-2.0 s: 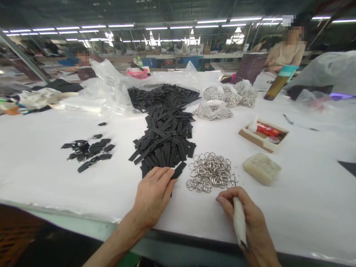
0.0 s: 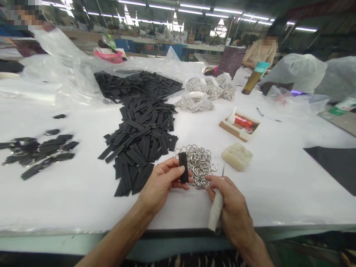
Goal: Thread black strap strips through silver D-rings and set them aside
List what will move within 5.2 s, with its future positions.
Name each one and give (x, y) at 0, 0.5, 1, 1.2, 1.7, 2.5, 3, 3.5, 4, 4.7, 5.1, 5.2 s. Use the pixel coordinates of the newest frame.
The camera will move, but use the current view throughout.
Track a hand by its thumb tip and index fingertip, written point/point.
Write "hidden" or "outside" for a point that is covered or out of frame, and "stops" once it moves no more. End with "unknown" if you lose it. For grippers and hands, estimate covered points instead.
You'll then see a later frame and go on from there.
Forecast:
white-handled awl: (216, 205) (212, 202) (233, 197) (232, 197) (236, 192) (206, 210) (208, 215) (211, 218) (214, 203) stops
black strap strip: (184, 168) (186, 176) (195, 192) (195, 194) (199, 192) (191, 179) (192, 182) (191, 181) (192, 183) (193, 185) stops
silver D-ring: hidden (208, 184) (208, 183) (208, 184) (201, 188) (191, 177) (192, 180) (193, 189) (194, 186) (193, 179) stops
left hand: (188, 168)/(186, 170) (191, 176)/(191, 176) (200, 191)/(203, 197) (199, 193)/(204, 200) (198, 191)/(205, 185) (195, 181)/(196, 173) (194, 184)/(191, 176) (196, 181)/(193, 187) (200, 190)/(203, 186) (196, 188)/(201, 191) (197, 189)/(201, 197) (196, 189)/(202, 194)
right hand: (212, 188)/(208, 191) (215, 187)/(209, 192) (215, 178)/(217, 180) (213, 180)/(216, 183) (212, 180)/(217, 184) (204, 193)/(196, 199) (204, 194)/(198, 201) (201, 195)/(203, 199) (199, 187)/(204, 187) (200, 186)/(205, 190) stops

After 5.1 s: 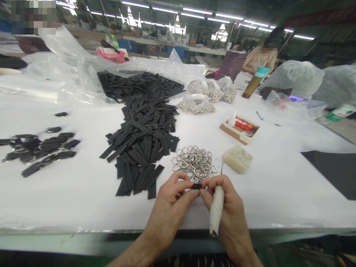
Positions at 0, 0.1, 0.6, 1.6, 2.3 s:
left hand: (199, 190)/(203, 198) (198, 190)/(204, 195) (200, 190)/(206, 191) (200, 191)/(205, 192) (198, 188)/(196, 194)

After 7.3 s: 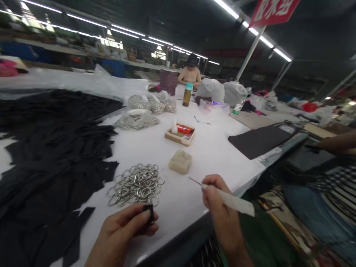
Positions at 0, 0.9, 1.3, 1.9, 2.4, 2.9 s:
white-handled awl: (229, 200) (205, 163) (204, 163) (208, 186) (202, 188) (198, 187)
black strap strip: (148, 214) (157, 207) (158, 206) (157, 206) stops
silver D-ring: (152, 214) (161, 206) (162, 205) (161, 205) (159, 205) (159, 207)
left hand: (153, 210)/(151, 213) (162, 202)/(162, 209) (163, 201)/(164, 208) (160, 203)/(164, 209) (159, 201)/(162, 206) (159, 204)/(162, 210)
right hand: (206, 184)/(203, 187) (191, 159)/(195, 166) (190, 160)/(195, 166) (185, 181)/(191, 193) (178, 186)/(185, 198) (175, 187)/(181, 197)

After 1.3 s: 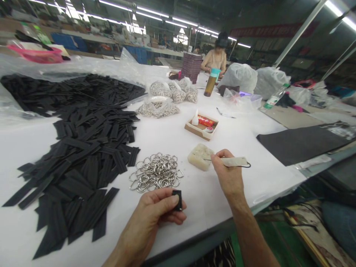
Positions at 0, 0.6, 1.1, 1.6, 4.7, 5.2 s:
white-handled awl: (230, 162) (241, 192) (231, 193) (225, 190) (225, 211) (170, 229)
right hand: (213, 156)/(217, 164) (210, 180)/(216, 195) (201, 185)/(207, 198) (197, 185)/(202, 196) (197, 196)/(197, 191) (166, 215)/(159, 211)

